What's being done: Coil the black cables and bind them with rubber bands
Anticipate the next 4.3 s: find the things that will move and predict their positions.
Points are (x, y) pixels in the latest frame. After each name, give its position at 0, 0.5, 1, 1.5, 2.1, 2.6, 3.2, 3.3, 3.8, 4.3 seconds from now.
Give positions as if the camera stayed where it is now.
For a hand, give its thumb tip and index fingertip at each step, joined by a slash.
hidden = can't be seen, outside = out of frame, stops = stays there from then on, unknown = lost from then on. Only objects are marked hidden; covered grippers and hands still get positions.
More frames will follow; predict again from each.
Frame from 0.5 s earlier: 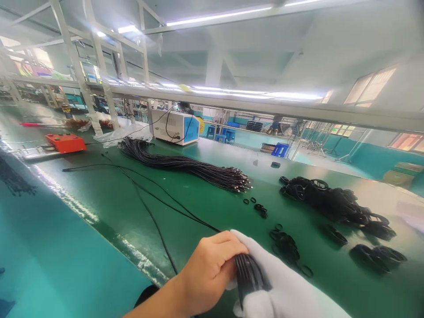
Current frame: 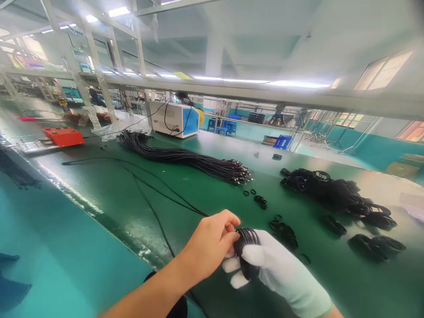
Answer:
coiled black cable: (247, 250) (242, 252) (244, 249) (319, 221) (279, 225) (274, 233) (251, 241) (248, 241) (278, 241) (271, 245)
black rubber band: hidden hidden hidden hidden (258, 227) (257, 243) (257, 263) (249, 260) (256, 236) (261, 241)
left hand: (234, 235)/(240, 229) (235, 242)/(235, 237) (231, 237)/(233, 233) (270, 236)/(276, 235) (263, 225)/(256, 231) (247, 251)/(246, 254) (256, 271)/(254, 241) (248, 263)/(250, 248) (252, 235)/(251, 227) (256, 220)/(266, 210)
right hand: (244, 254)/(231, 250) (233, 257)/(226, 260) (240, 251)/(231, 246) (315, 211)/(303, 208) (271, 220)/(268, 218) (270, 261)/(260, 238) (240, 252)/(250, 213) (242, 253)/(243, 214) (285, 266)/(262, 234) (278, 255)/(244, 231)

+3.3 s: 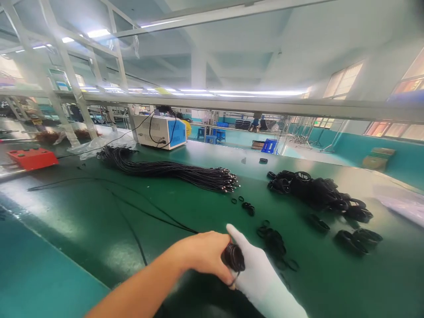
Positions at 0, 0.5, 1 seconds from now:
coiled black cable: (234, 257) (256, 255) (251, 260)
black rubber band: (235, 279) (236, 252) (242, 257)
left hand: (232, 283)/(235, 265) (232, 252)/(232, 242) (235, 234)/(245, 223)
right hand: (228, 272)/(229, 227) (262, 283)/(243, 248) (256, 271)/(226, 247)

